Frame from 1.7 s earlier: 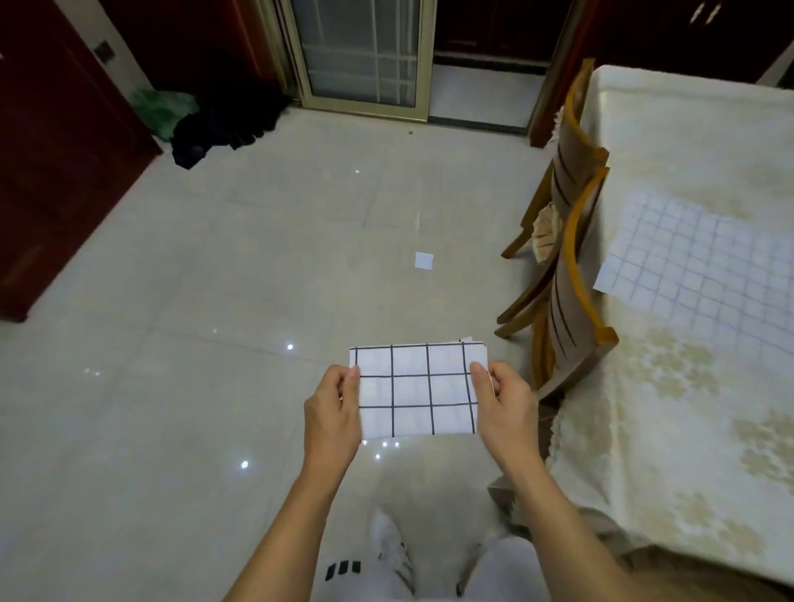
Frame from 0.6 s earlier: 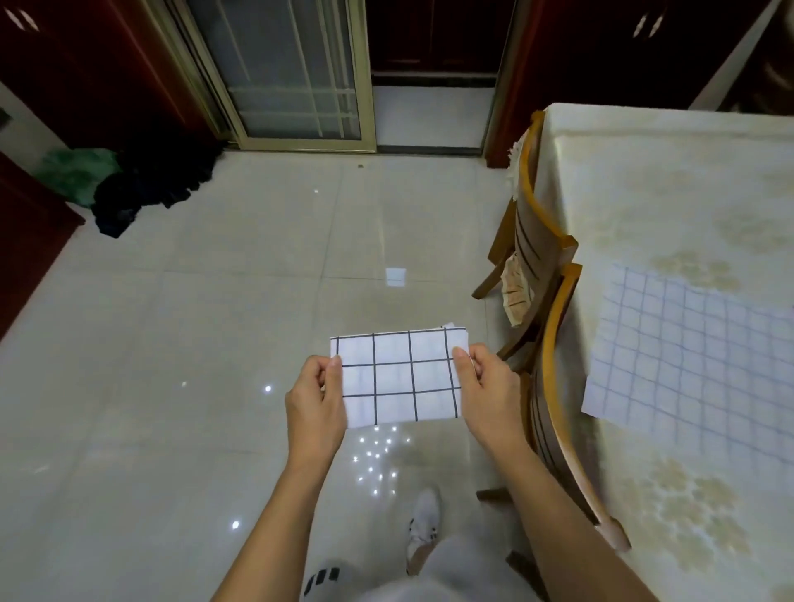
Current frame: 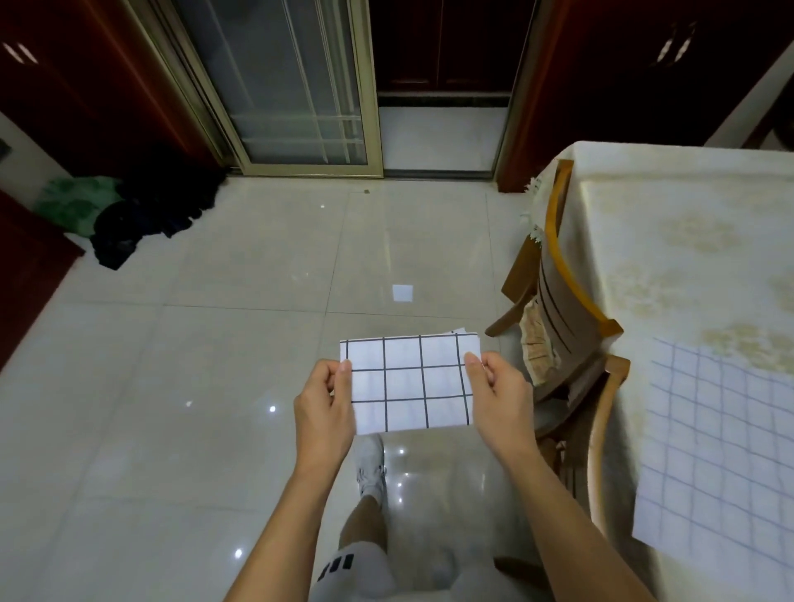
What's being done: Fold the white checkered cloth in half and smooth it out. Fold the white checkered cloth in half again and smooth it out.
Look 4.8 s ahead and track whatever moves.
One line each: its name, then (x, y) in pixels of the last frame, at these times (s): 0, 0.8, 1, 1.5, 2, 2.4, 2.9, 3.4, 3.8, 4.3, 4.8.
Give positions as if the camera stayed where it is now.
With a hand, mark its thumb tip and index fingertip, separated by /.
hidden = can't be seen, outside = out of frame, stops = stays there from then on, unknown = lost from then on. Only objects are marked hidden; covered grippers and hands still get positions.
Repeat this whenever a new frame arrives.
white checkered cloth: (411, 384) (366, 205) (391, 185) (473, 113) (529, 91) (580, 75) (638, 91) (665, 158) (651, 187) stops
left hand: (344, 365)/(350, 387) (323, 187)/(324, 202) (351, 166)/(352, 180) (439, 91)/(437, 104) (502, 69)/(498, 81) (562, 53)/(557, 58) (633, 70)/(624, 75) (660, 143)/(653, 139) (653, 164)/(644, 167) (656, 164)/(651, 157) (718, 123)/(732, 122)
right hand: (470, 358)/(474, 390) (416, 197)/(416, 211) (438, 179)/(440, 191) (514, 110)/(515, 127) (568, 96)/(565, 102) (617, 86)/(606, 96) (671, 100)/(662, 105) (698, 170)/(683, 175) (675, 210)/(662, 210) (676, 210)/(671, 219) (723, 161)/(739, 185)

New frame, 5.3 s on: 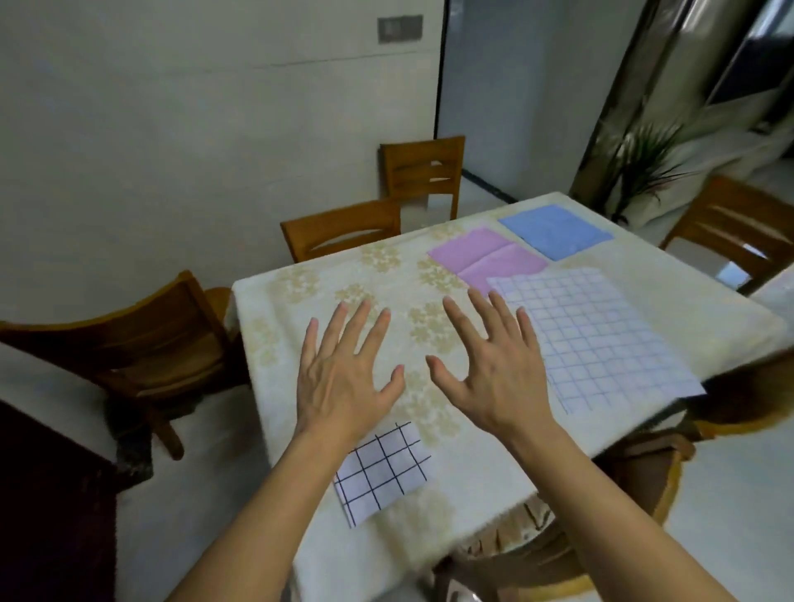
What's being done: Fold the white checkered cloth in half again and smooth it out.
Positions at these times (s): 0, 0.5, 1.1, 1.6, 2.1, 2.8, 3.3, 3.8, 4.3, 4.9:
left hand: (398, 365)/(380, 310) (517, 450)/(513, 381) outside outside outside outside outside outside (782, 298)/(736, 292) (664, 368)/(626, 353)
right hand: (433, 355)/(452, 303) (567, 469)/(610, 413) outside outside outside outside outside outside (778, 288)/(749, 269) (706, 336)/(684, 318)

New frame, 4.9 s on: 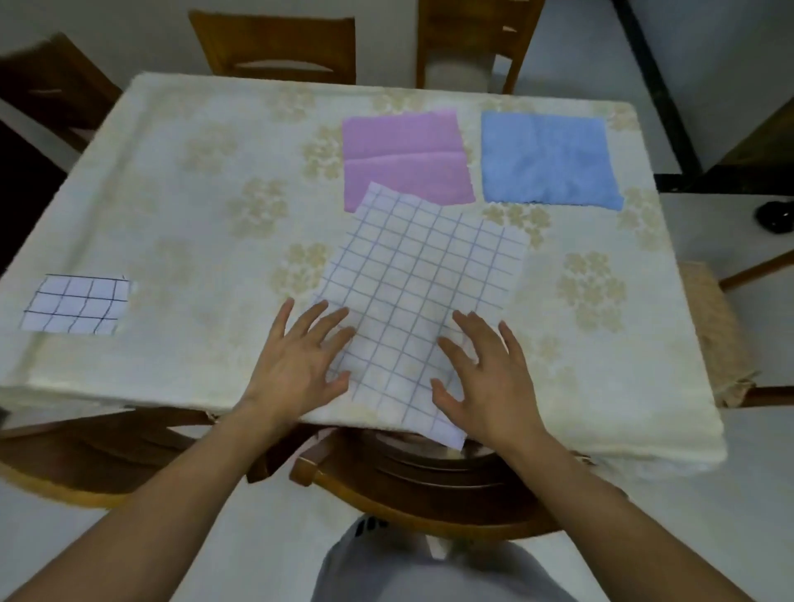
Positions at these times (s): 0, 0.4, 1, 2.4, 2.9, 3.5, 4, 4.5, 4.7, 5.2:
white checkered cloth: (412, 304) (415, 302) (415, 307) (422, 300) (418, 329) (425, 359) (427, 355) (425, 364) stops
left hand: (345, 376)/(344, 336) (303, 386)/(317, 357) (305, 380)/(312, 361) (323, 371)/(317, 369) (353, 451)/(351, 447) (363, 466)/(358, 465) (350, 331)/(347, 326) (337, 313)/(333, 308) (337, 307)/(331, 304) (406, 320)/(394, 289)
right hand: (437, 377)/(447, 341) (398, 411)/(405, 385) (406, 435)/(401, 404) (450, 404)/(453, 411) (524, 450)/(527, 452) (560, 435)/(564, 439) (497, 300)/(499, 302) (467, 278)/(466, 278) (463, 279)/(464, 278) (421, 313)/(427, 279)

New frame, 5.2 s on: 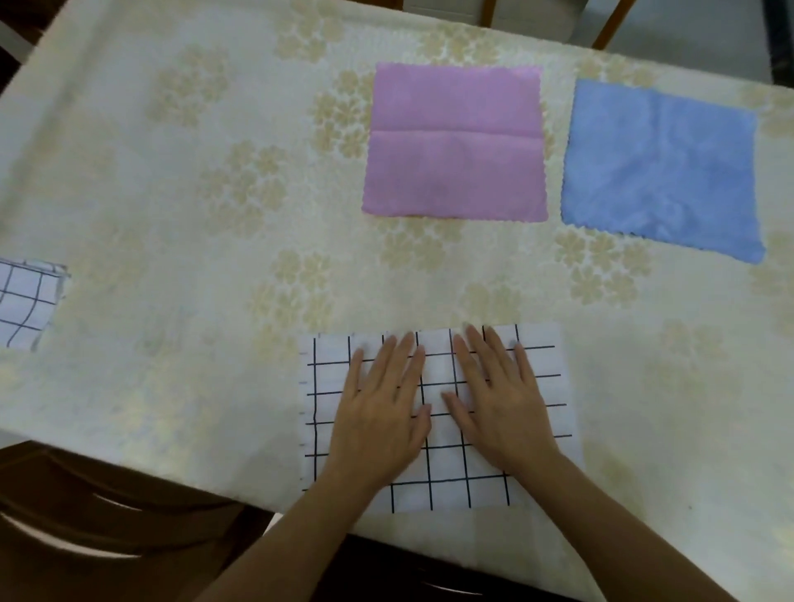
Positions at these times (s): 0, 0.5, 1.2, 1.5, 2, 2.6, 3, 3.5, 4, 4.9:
white checkered cloth: (438, 418) (436, 416) (437, 418) (437, 423) (439, 443) (451, 427) (454, 421) (464, 420) (555, 473) (593, 534)
left hand: (427, 402)/(416, 350) (398, 398)/(373, 344) (391, 453)/(378, 389) (378, 456)/(366, 391) (457, 409)/(480, 376) (545, 370)/(575, 374) (548, 376)/(570, 374) (588, 373)/(583, 372) (671, 373)/(671, 372) (618, 439)/(600, 441)
right hand: (449, 388)/(464, 338) (464, 393)/(494, 338) (495, 444)/(526, 387) (497, 452)/(530, 395) (583, 472)/(613, 436) (579, 484)/(598, 473) (577, 479)/(599, 472) (591, 471)/(598, 470) (726, 498)/(730, 506) (657, 598)/(663, 594)

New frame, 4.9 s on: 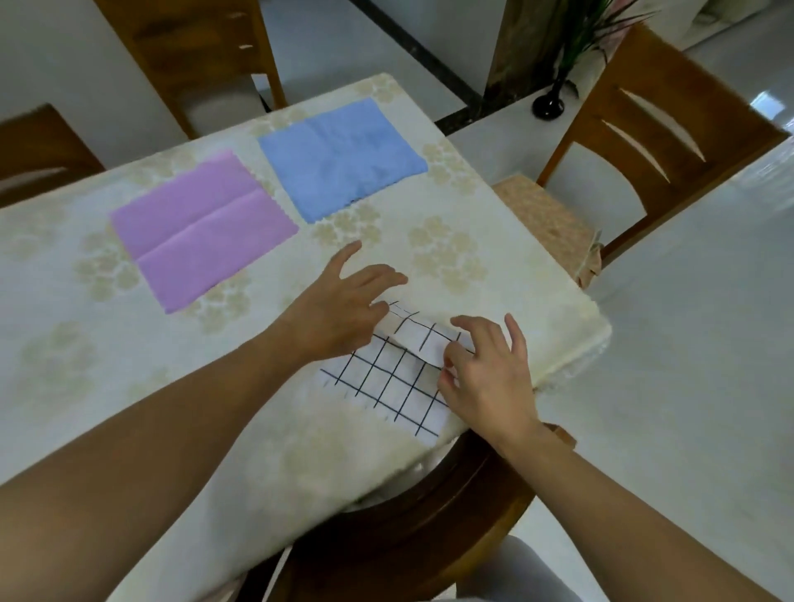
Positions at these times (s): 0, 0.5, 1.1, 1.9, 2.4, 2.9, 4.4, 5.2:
white checkered cloth: (399, 370) (400, 370) (399, 375) (402, 371) (390, 371) (403, 362) (396, 367) (332, 324)
left hand: (366, 311)/(362, 321) (345, 390)/(345, 389) (395, 339)/(405, 308) (390, 361)/(385, 318) (358, 355)/(348, 314) (337, 372)/(313, 365) (329, 367)/(320, 371) (270, 323)/(262, 329)
right hand: (453, 371)/(456, 367) (434, 445)/(436, 429) (411, 358)/(435, 328) (402, 370)/(446, 339) (401, 354)/(413, 307) (404, 306)/(385, 284) (363, 329)/(348, 326) (315, 270)/(321, 270)

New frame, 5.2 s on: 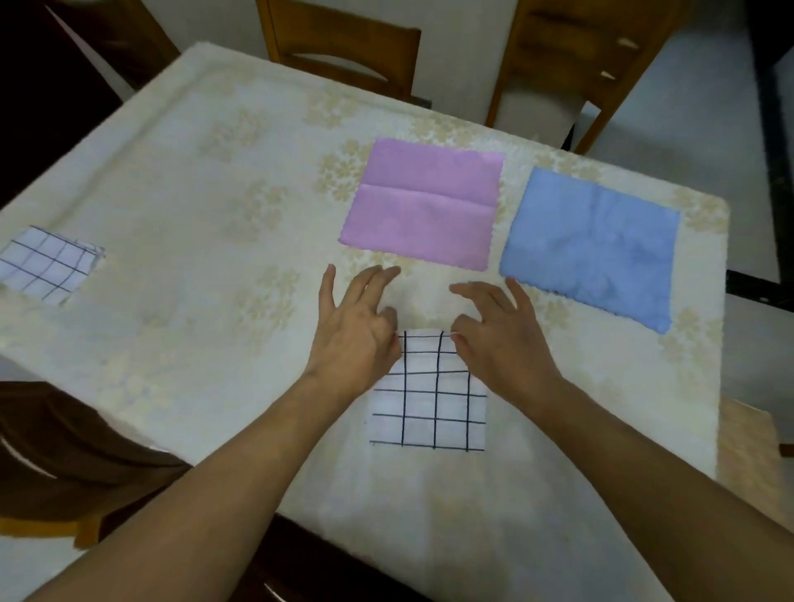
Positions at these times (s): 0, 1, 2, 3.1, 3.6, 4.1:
white checkered cloth: (428, 392) (450, 518) (453, 502) (443, 498) (445, 498) (449, 500)
left hand: (386, 339)/(377, 338) outside/(407, 601) (405, 482)/(398, 481) (436, 508)/(415, 450) (432, 500)/(404, 446) (389, 517)/(369, 505)
right hand: (464, 332)/(468, 338) (507, 574)/(510, 576) (491, 467)/(492, 463) (448, 499)/(467, 441) (451, 498)/(478, 436) (514, 486)/(523, 482)

